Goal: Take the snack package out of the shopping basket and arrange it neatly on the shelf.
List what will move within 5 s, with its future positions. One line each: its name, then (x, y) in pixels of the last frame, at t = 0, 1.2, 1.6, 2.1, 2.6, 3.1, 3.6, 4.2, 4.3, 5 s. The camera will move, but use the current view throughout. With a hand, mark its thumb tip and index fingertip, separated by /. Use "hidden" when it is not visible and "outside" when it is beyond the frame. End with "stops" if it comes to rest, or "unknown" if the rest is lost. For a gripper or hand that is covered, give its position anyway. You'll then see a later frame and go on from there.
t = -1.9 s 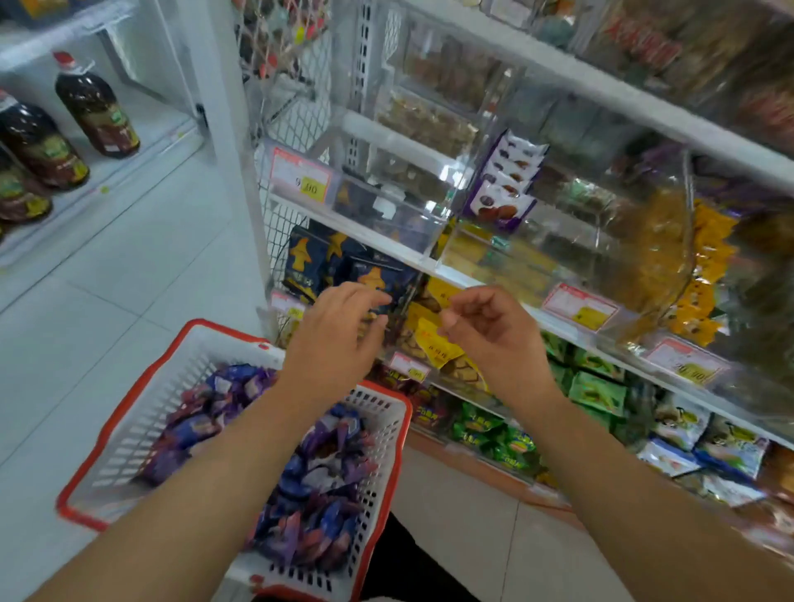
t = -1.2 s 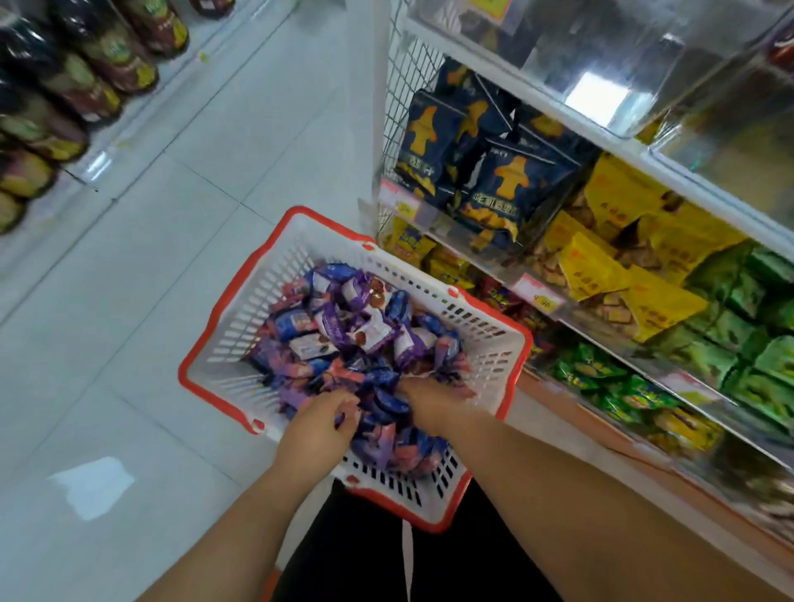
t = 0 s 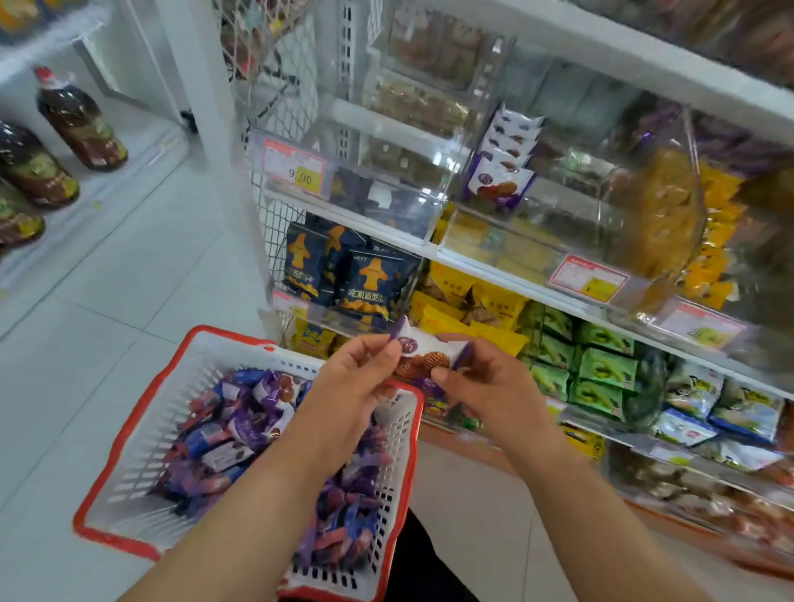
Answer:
purple and white snack packet: (426, 355) (491, 199) (490, 197) (489, 199) (496, 192) stops
purple and white snack packet: hidden hidden hidden hidden hidden hidden (327, 431) (313, 409) (323, 394) (450, 349)
left hand: (397, 350)/(401, 347) (462, 243)/(455, 219) (461, 243)/(454, 228) (459, 247)/(453, 229) (441, 251)/(442, 234) (283, 436)/(287, 431) (267, 496)/(267, 481) (326, 421)/(312, 391) (327, 400)/(317, 388) (451, 361)/(449, 286)
right hand: (430, 371)/(434, 348) (495, 209)/(500, 207) (489, 208)/(501, 206) (491, 212)/(505, 217) (515, 224)/(519, 202) (352, 465)/(350, 457) (324, 460)/(319, 444) (343, 408)/(331, 394) (353, 404)/(344, 383) (450, 371)/(450, 330)

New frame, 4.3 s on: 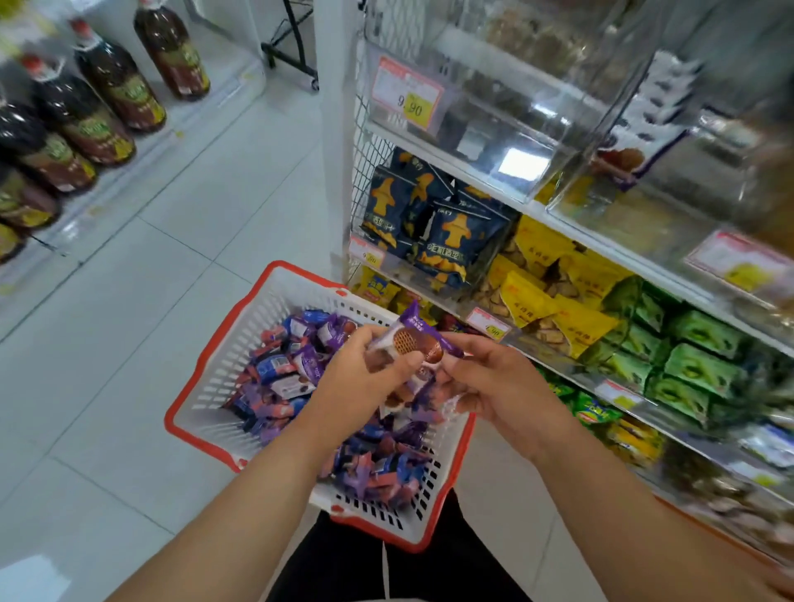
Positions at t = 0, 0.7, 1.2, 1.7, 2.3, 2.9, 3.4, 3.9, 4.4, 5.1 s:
purple and white snack packet: (412, 344) (563, 318) (635, 142) (621, 156) (634, 154) (640, 167) (655, 155) (659, 159) (597, 173) (634, 146)
left hand: (420, 351)/(407, 337) (566, 331)/(579, 247) (591, 219)/(582, 158) (601, 231)/(604, 196) (617, 199)/(611, 186) (710, 123)/(708, 128) (688, 124)/(713, 112) (696, 124)/(719, 117) (717, 154)/(636, 126) (676, 169)/(712, 157)
right hand: (440, 359)/(431, 337) (566, 341)/(574, 296) (647, 150)/(669, 130) (608, 185)/(629, 167) (670, 182)/(673, 165) (647, 179)/(644, 182) (666, 177)/(650, 177) (658, 190)/(658, 171) (669, 154)/(658, 160) (651, 193)/(661, 151)

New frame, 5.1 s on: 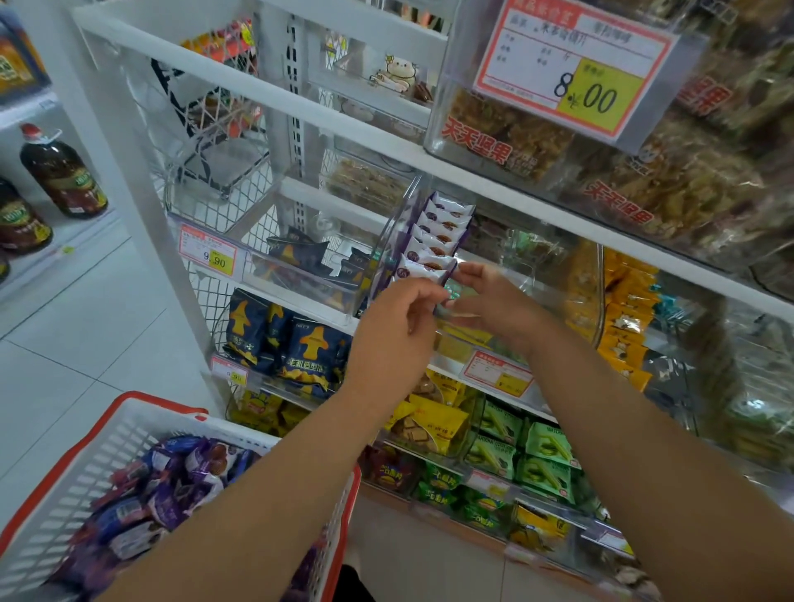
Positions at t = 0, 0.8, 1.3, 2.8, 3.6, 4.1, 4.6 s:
purple and white snack packet: (418, 276) (408, 291) stops
purple and white snack packet: hidden hidden hidden hidden hidden (233, 488) (303, 438)
left hand: (425, 304)/(446, 295) (377, 344)/(392, 304) (378, 346)/(391, 306) (200, 485)/(211, 462) (144, 552)/(157, 533) (202, 489)/(222, 478) (268, 442)/(287, 428)
right hand: (445, 309)/(454, 272) (414, 314)/(430, 299) (419, 302)/(427, 286) (274, 524)/(274, 509) (250, 534)/(243, 537) (213, 525)/(220, 530) (301, 458)/(311, 434)

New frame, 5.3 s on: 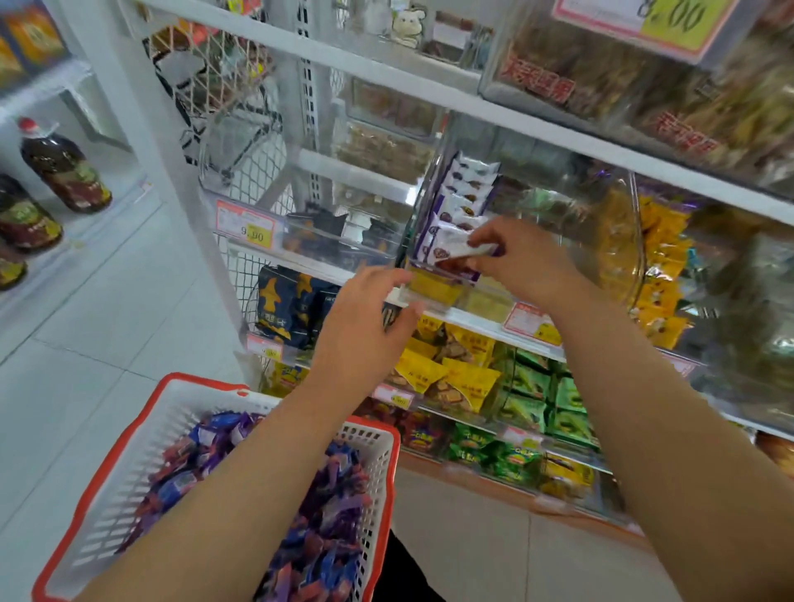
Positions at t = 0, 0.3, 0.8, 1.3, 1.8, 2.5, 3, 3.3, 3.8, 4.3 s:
purple and white snack packet: (459, 249) (444, 255) (445, 261) (450, 271) (441, 279) stops
purple and white snack packet: hidden hidden hidden hidden hidden (238, 476) (235, 482) (216, 476) (252, 465) (353, 421)
left hand: (419, 302)/(416, 275) (420, 322)/(431, 277) (432, 291)/(442, 260) (439, 288)/(448, 258) (345, 351)/(347, 324) (190, 520)/(188, 500) (204, 505)/(209, 492) (197, 478)/(213, 473) (273, 462)/(270, 427) (355, 414)/(352, 388)
right hand: (469, 257)/(469, 238) (447, 270)/(452, 253) (449, 268)/(454, 258) (474, 263)/(479, 257) (383, 372)/(385, 357) (260, 492)/(258, 473) (247, 498)/(251, 463) (266, 506)/(240, 466) (284, 468)/(297, 436) (371, 423)/(377, 401)

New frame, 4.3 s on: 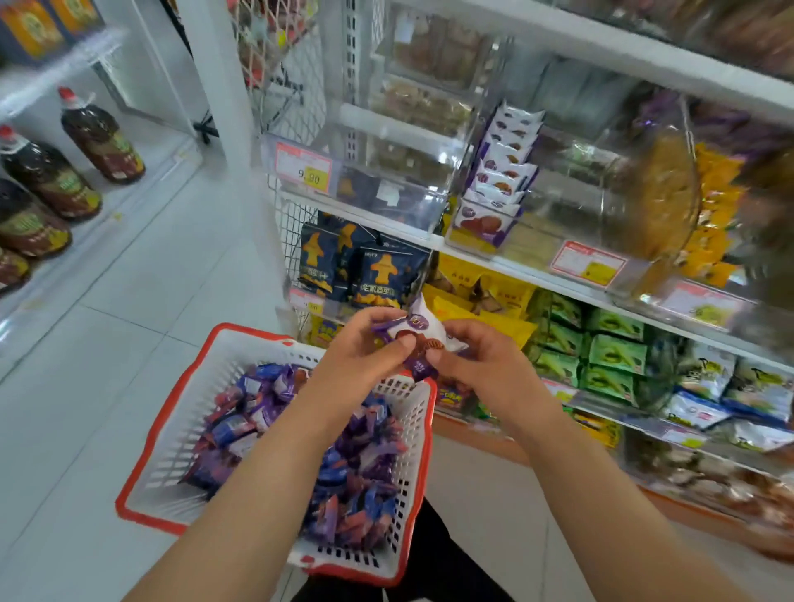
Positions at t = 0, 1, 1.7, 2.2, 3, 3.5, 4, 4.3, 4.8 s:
purple and white snack packet: (419, 335) (533, 170) (502, 199) (513, 206) (506, 204) (496, 201) (481, 203) stops
left hand: (411, 341)/(408, 318) (450, 207)/(458, 187) (469, 223)/(500, 178) (469, 211)/(494, 182) (472, 214)/(494, 189) (469, 204)/(487, 179) (437, 228)/(441, 184) (437, 234)/(442, 181) (439, 237)/(441, 179)
right hand: (425, 352)/(429, 334) (539, 176)/(556, 147) (511, 201)/(495, 203) (540, 207)/(503, 209) (551, 205)/(527, 214) (524, 217)/(503, 222) (510, 216)/(497, 222) (522, 214)/(511, 208) (523, 203)/(517, 198)

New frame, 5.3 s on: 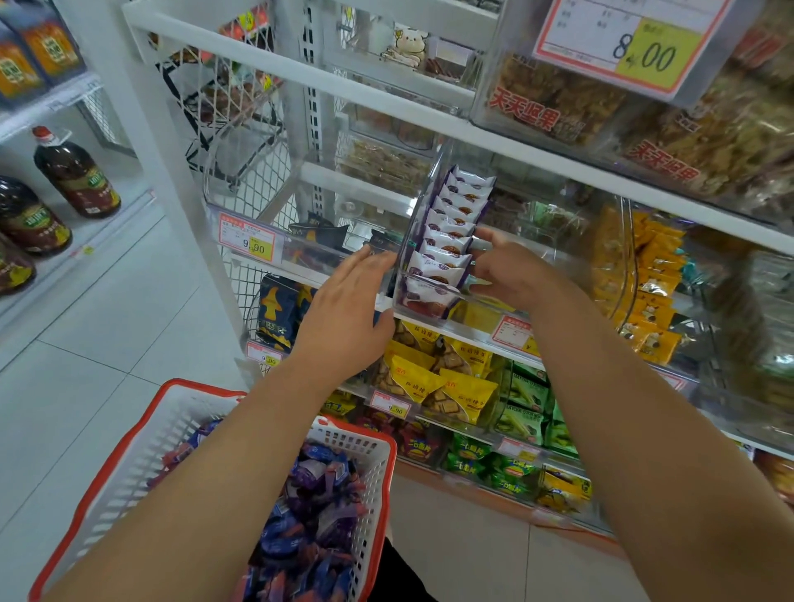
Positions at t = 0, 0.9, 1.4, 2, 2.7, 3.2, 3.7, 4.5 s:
purple and white snack packet: hidden hidden (177, 520) (177, 520) (196, 491) (272, 444) (429, 385) (513, 199)
left hand: (387, 307)/(389, 249) (379, 312)/(390, 272) (277, 440)/(293, 423) (196, 570)/(209, 544) (197, 494)/(201, 476) (267, 431)/(278, 424) (422, 377)/(428, 352) (437, 301)/(438, 257)
right hand: (478, 281)/(463, 237) (493, 274)/(480, 245) (320, 444)/(318, 435) (260, 534)/(272, 505) (271, 499)/(259, 495) (298, 453)/(307, 423) (431, 395)/(450, 344) (511, 201)/(534, 194)

